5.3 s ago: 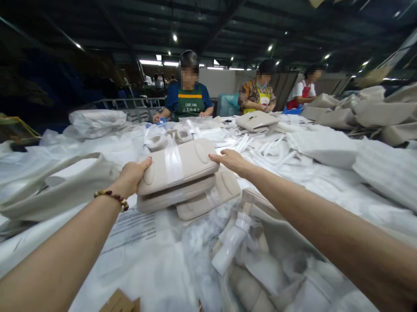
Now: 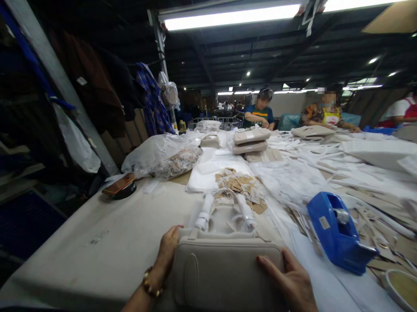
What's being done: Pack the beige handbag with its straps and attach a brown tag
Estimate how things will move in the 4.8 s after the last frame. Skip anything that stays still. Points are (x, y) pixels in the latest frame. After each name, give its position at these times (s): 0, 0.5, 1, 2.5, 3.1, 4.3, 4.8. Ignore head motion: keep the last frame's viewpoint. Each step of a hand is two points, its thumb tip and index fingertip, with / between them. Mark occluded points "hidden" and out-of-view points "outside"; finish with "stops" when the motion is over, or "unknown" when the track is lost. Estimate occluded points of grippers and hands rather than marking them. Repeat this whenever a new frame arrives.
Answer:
beige handbag with wrapped straps: (228, 273) (230, 265) (228, 261) (242, 247) (228, 260) (228, 269) (230, 264)
right hand: (261, 255)/(266, 251) (274, 240)/(263, 238) (265, 238)/(259, 237) (259, 236)/(260, 239) (264, 234)/(264, 240) (268, 242)/(263, 244) (261, 247)/(258, 245)

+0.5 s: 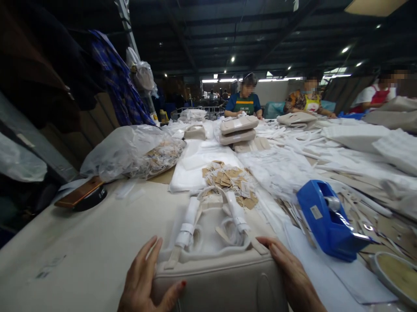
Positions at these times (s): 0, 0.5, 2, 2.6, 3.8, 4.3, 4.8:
beige handbag with wrapped straps: (220, 286) (218, 279) (234, 255) (218, 274) (219, 285) (221, 283) (222, 279)
left hand: (179, 272)/(167, 240) (241, 243)/(242, 258) (242, 241)/(242, 243) (264, 260)/(245, 242) (259, 275)/(242, 260) (189, 257)/(178, 234) (186, 273)/(183, 258)
right hand: (271, 245)/(257, 240) (261, 244)/(254, 243) (253, 241)/(254, 243) (258, 236)/(258, 243) (264, 247)/(258, 248) (256, 257)/(252, 250) (255, 260)/(250, 247)

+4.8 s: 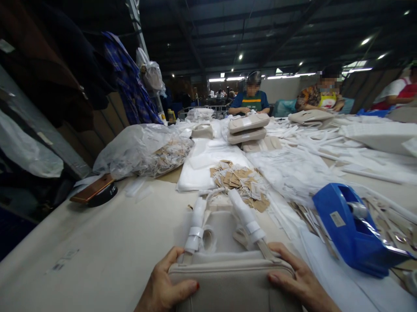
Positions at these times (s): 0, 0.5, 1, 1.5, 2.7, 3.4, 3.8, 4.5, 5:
beige handbag with wrapped straps: (233, 289) (229, 287) (228, 288) (230, 290) (228, 285) (220, 283) (225, 281) (228, 235) (231, 235)
left hand: (195, 280)/(191, 262) (197, 255)/(191, 252) (198, 228)/(196, 226) (233, 247)/(238, 252) (234, 233)/(238, 227) (227, 232)/(230, 230) (220, 218)/(229, 209) (225, 203)/(226, 210) (226, 203)/(226, 210)
right hand: (270, 271)/(263, 255) (260, 258)/(259, 256) (260, 257)/(260, 260) (258, 252)/(262, 251) (247, 232)/(241, 233) (246, 242)/(241, 238) (249, 250)/(235, 246) unknown

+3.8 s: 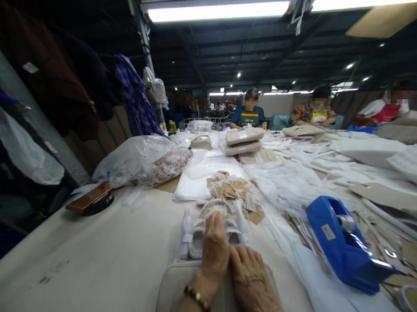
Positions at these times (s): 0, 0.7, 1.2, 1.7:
beige handbag with wrapped straps: (217, 293) (222, 245) (225, 246) (225, 240)
left hand: (214, 228)/(223, 218) (220, 213)/(221, 220) stops

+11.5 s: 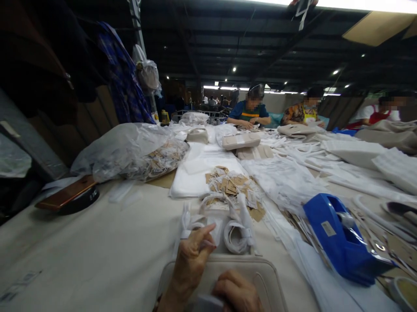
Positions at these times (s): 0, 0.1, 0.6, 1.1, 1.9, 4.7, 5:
white wrapping paper strip: (212, 276) (213, 279) (216, 280) (219, 278) (218, 279) outside outside
left hand: (210, 243)/(215, 227) (208, 251)/(219, 251) (207, 255)/(218, 257) (215, 272)/(223, 278) outside outside/(226, 294) outside/(227, 293)
right hand: (222, 298)/(211, 301) (222, 299)/(213, 302) (215, 311)/(212, 311) unknown

